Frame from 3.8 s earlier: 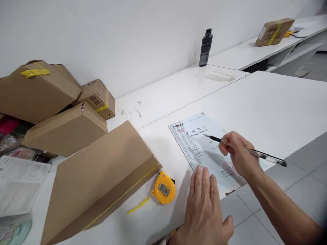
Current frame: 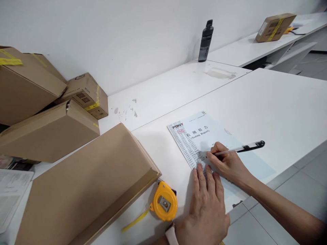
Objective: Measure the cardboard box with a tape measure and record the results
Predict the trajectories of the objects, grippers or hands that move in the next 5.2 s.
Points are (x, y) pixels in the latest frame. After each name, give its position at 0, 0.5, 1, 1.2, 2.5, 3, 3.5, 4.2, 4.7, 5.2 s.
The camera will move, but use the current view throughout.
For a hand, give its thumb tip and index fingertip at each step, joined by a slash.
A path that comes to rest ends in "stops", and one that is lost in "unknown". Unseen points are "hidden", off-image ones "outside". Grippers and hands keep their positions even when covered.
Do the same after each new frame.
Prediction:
black and clear pen: (234, 150) (235, 150) (235, 149) (235, 149) (204, 172) (204, 172) (204, 172) hidden hidden hidden
yellow tape measure: (165, 202) (165, 202) (165, 202) (165, 202) (171, 201) outside hidden outside outside outside
left hand: (227, 208)/(215, 171) (229, 208)/(215, 172) (228, 208)/(215, 172) (229, 208)/(215, 172) (180, 205)/(174, 186) outside/(163, 218) unknown
right hand: (206, 152)/(215, 159) (207, 152)/(214, 158) (208, 152)/(216, 158) (208, 152)/(216, 158) (221, 149)/(210, 141) outside/(173, 240) (171, 169)/(184, 180) (118, 143)/(133, 150) unknown

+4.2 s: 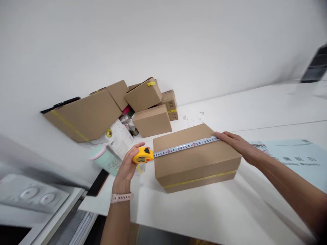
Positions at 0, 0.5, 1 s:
yellow tape measure: (144, 155) (144, 156) (225, 224)

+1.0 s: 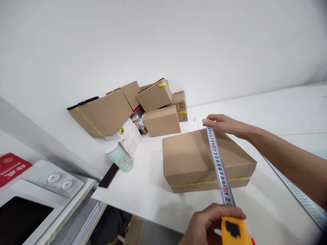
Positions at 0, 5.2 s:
yellow tape measure: (236, 231) outside
right hand: (202, 119)/(210, 127) outside

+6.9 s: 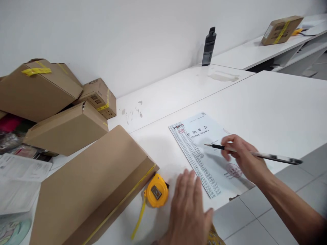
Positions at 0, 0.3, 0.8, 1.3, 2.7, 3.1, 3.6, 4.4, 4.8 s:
black and clear pen: (223, 155) (235, 151) (234, 150) (234, 151) (236, 150) (233, 157) (234, 149) stops
left hand: (203, 204)/(197, 176) (234, 202)/(208, 166) (232, 200)/(208, 165) stops

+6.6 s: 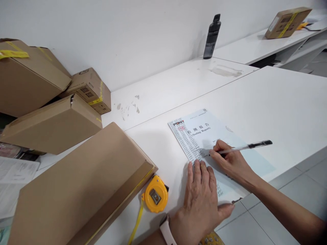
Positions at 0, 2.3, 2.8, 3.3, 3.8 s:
black and clear pen: (239, 148) (210, 218) hidden hidden hidden
yellow tape measure: (155, 195) outside outside (4, 244) outside
right hand: (210, 150)/(219, 157) (142, 128)/(154, 141) (109, 134)/(124, 144) (112, 138)/(127, 145) (113, 139)/(131, 144)

